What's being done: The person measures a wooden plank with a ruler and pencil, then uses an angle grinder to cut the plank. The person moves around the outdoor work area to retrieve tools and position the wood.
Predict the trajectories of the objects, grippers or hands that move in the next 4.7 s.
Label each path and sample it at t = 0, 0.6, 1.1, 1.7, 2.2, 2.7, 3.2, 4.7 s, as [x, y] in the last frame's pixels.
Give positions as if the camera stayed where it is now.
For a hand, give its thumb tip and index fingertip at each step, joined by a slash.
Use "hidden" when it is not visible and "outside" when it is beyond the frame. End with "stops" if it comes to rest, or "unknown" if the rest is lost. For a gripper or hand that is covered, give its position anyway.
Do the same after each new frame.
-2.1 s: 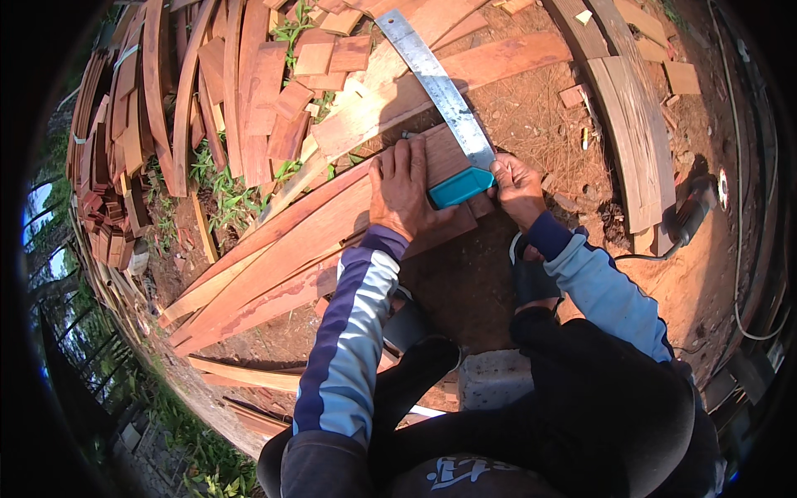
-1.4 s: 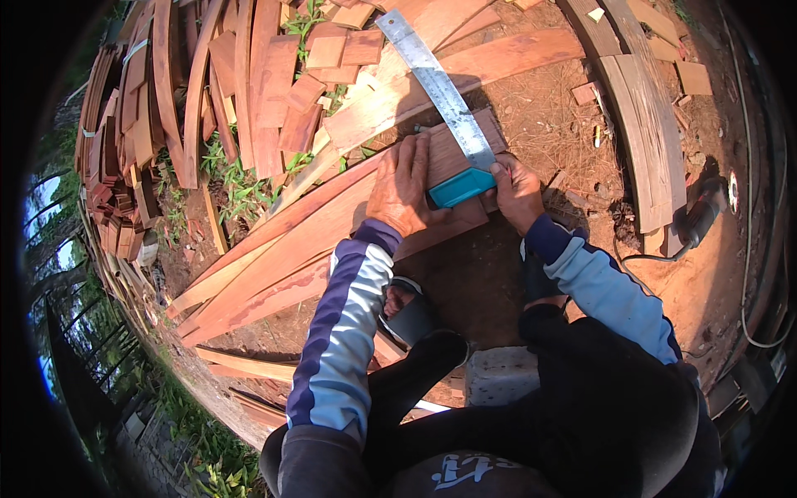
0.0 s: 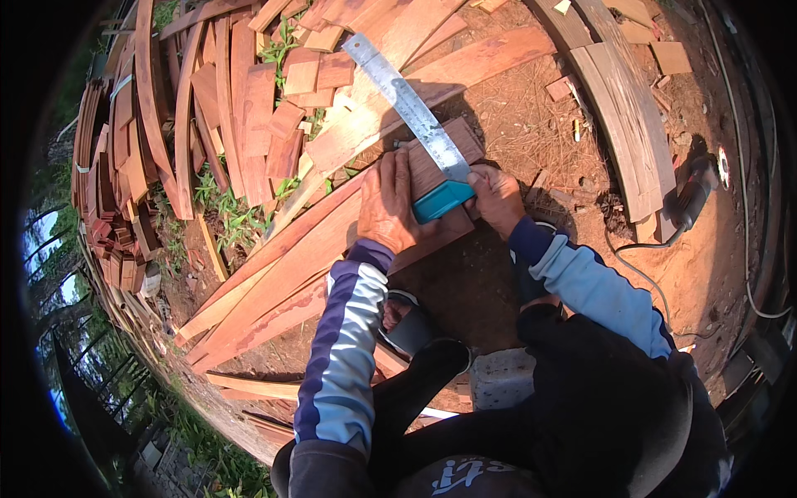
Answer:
left hand: [430, 221]/[402, 147] [428, 219]/[401, 148] [430, 219]/[401, 148] [433, 218]/[404, 150] [437, 213]/[408, 147] [439, 215]/[436, 143] stops

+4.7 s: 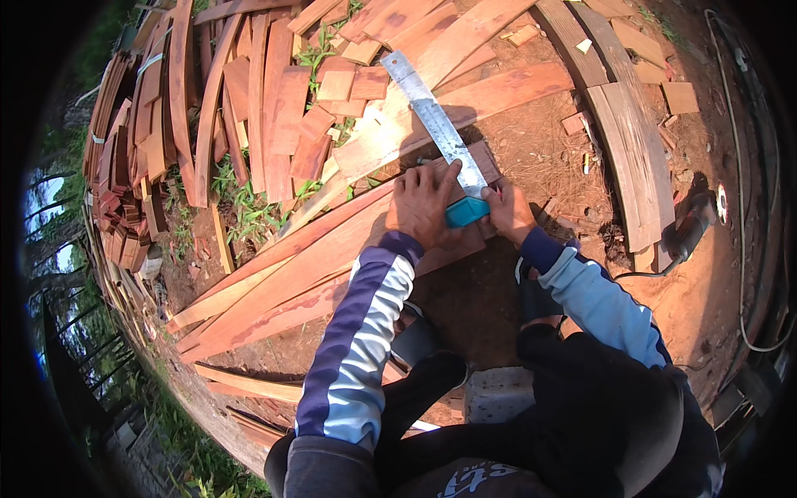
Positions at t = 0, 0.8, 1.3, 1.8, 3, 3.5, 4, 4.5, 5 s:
red marking pencil: hidden [510, 147] [493, 149] [498, 149] [500, 196] [497, 195] [498, 194] [497, 193] [510, 171]
right hand: [482, 190]/[487, 196] [509, 153]/[508, 146] [490, 151]/[490, 146] [487, 149]/[485, 143] [482, 195]/[480, 194] [482, 196]/[481, 194] [482, 196]/[481, 193] [482, 195]/[480, 193] [506, 186]/[512, 178]

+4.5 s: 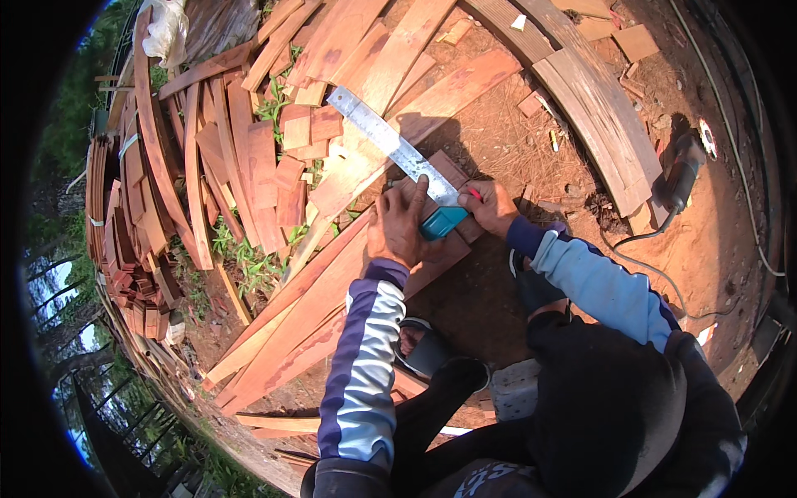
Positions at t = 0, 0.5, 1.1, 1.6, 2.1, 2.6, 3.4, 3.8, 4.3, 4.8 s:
red marking pencil: [474, 194] [479, 170] [450, 159] [446, 159] [466, 174] [473, 180] [464, 151] [460, 151] [454, 153] [476, 157]
right hand: [460, 200]/[457, 198] [478, 186]/[483, 176] [448, 162]/[450, 158] [448, 167]/[449, 161] [461, 176]/[461, 174] [473, 185]/[469, 181] [452, 158]/[447, 151] [446, 156]/[444, 152] [441, 157]/[442, 157] [463, 158]/[463, 157]

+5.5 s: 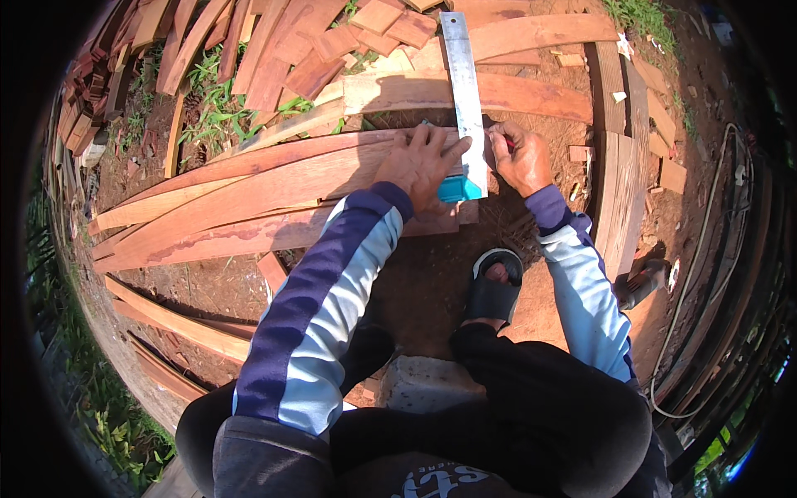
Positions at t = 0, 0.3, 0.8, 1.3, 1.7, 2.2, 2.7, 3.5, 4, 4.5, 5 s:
steel try square with teal handle: [470, 113] [470, 113] [473, 115] [453, 117] [415, 173] [581, 224] [525, 202] [448, 171] [465, 172] hidden [262, 347]
red marking pencil: [507, 142] [508, 162] [523, 262] [521, 292] hidden hidden hidden hidden hidden hidden hidden
left hand: [442, 200]/[465, 138] [442, 200]/[465, 139] [441, 189]/[461, 135] [434, 204]/[435, 170] [425, 252]/[416, 217] [544, 302]/[538, 271] [502, 286]/[504, 264] [443, 253]/[444, 225] [458, 258]/[457, 233] unknown
right hand: [493, 135]/[492, 136] [495, 158]/[494, 158] [522, 266]/[518, 255] [521, 293]/[518, 287] [522, 294]/[517, 288] [542, 298]/[536, 290] [528, 262]/[521, 251] [464, 243]/[461, 229] [488, 243]/[480, 235] [557, 222]/[550, 214] [633, 188]/[626, 175]

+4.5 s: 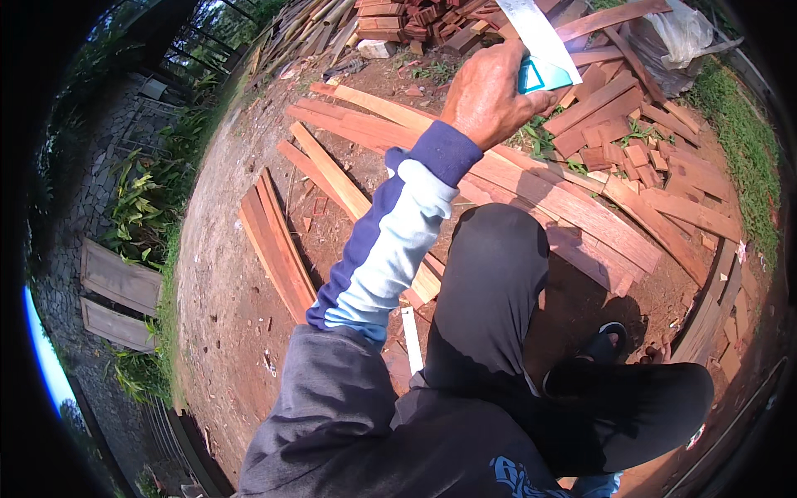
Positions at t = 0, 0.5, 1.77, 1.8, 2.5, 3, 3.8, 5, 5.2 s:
steel try square with teal handle: [538, 40] [422, 268] [474, 256] [473, 255] [768, 215] outside [544, 482] [538, 489] [536, 491]
red marking pencil: hidden hidden [771, 315] [768, 314] [706, 439] outside [503, 496] hidden hidden
left hand: [553, 97]/[522, 66] [442, 312]/[430, 294] [501, 292]/[487, 278] [501, 292]/[486, 278] [681, 368]/[754, 333] [706, 388]/[736, 349] [654, 221]/[662, 190] [638, 251]/[652, 217] [660, 238]/[666, 203]
right hand: [652, 339]/[650, 335] [708, 325]/[707, 319] [765, 308]/[764, 304] [762, 307]/[761, 302] [714, 442]/[749, 398] outside [516, 488]/[505, 488] [525, 494]/outside [528, 496]/outside

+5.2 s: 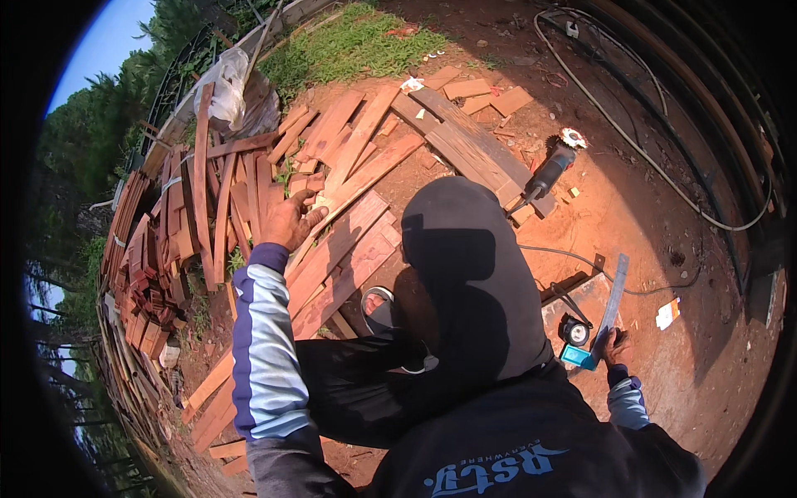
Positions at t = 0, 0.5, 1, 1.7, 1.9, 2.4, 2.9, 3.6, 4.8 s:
steel try square with teal handle: [608, 319] hidden hidden [616, 276] stops
long reddish wooden plank: [316, 266] [316, 266] [307, 265] [364, 167] [385, 161] [406, 156] [398, 167] [399, 166] [392, 169]
left hand: [327, 211]/[309, 193] [354, 239]/[341, 231] [351, 270]/[328, 241] [417, 202]/[406, 180] [432, 196]/[424, 172] [434, 195]/[428, 173] [425, 204]/[425, 175] [427, 203]/[425, 175] [432, 201]/[424, 180]
right hand: [609, 329]/[615, 334] [647, 282]/[648, 285] [524, 199]/[523, 194] [481, 209]/[481, 203] [507, 215]/[506, 213] [553, 202]/[547, 204] [574, 204]/[568, 207] [567, 182]/[567, 190] [476, 199]/[494, 170]

